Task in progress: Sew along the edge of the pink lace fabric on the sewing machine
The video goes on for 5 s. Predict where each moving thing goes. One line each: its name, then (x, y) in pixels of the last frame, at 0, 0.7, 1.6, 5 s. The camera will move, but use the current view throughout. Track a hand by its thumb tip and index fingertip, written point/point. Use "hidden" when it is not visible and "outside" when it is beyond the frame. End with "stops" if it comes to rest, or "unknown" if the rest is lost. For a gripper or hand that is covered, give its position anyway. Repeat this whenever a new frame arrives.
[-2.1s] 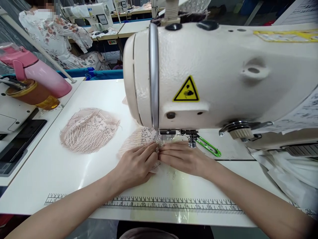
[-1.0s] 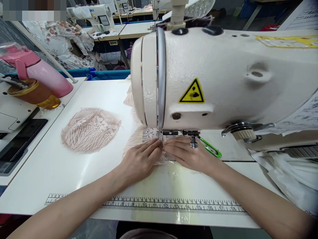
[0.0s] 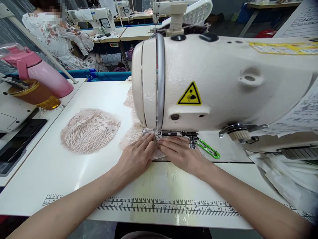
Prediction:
left hand: (148, 150)/(156, 144) (156, 152)/(161, 140) (154, 150)/(158, 147) (152, 147)/(157, 146)
right hand: (166, 148)/(160, 148) (171, 143)/(164, 141) unknown

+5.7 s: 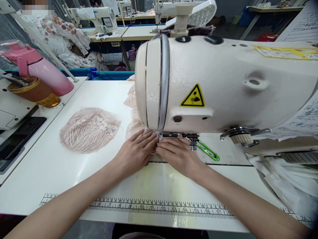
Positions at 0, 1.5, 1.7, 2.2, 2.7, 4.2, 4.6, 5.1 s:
pink lace fabric piece: (143, 131) (143, 129) (142, 129) (141, 129) (141, 128) (142, 126) (141, 124) (141, 122)
left hand: (151, 150)/(161, 140) (156, 149)/(162, 137) (155, 149)/(163, 142) (150, 147)/(158, 140) (150, 146)/(157, 137) (154, 149)/(158, 136) (155, 148)/(156, 134) (121, 126)/(124, 118)
right hand: (163, 149)/(157, 151) (170, 143)/(164, 136) (170, 146)/(164, 141) (171, 149)/(160, 145) (170, 147)/(160, 142) (171, 146)/(161, 137) (173, 139)/(168, 134) unknown

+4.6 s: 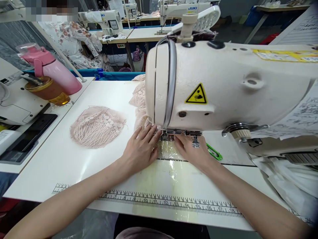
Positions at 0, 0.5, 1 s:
left hand: (158, 146)/(160, 133) (127, 124)/(130, 116) (76, 113)/(85, 121)

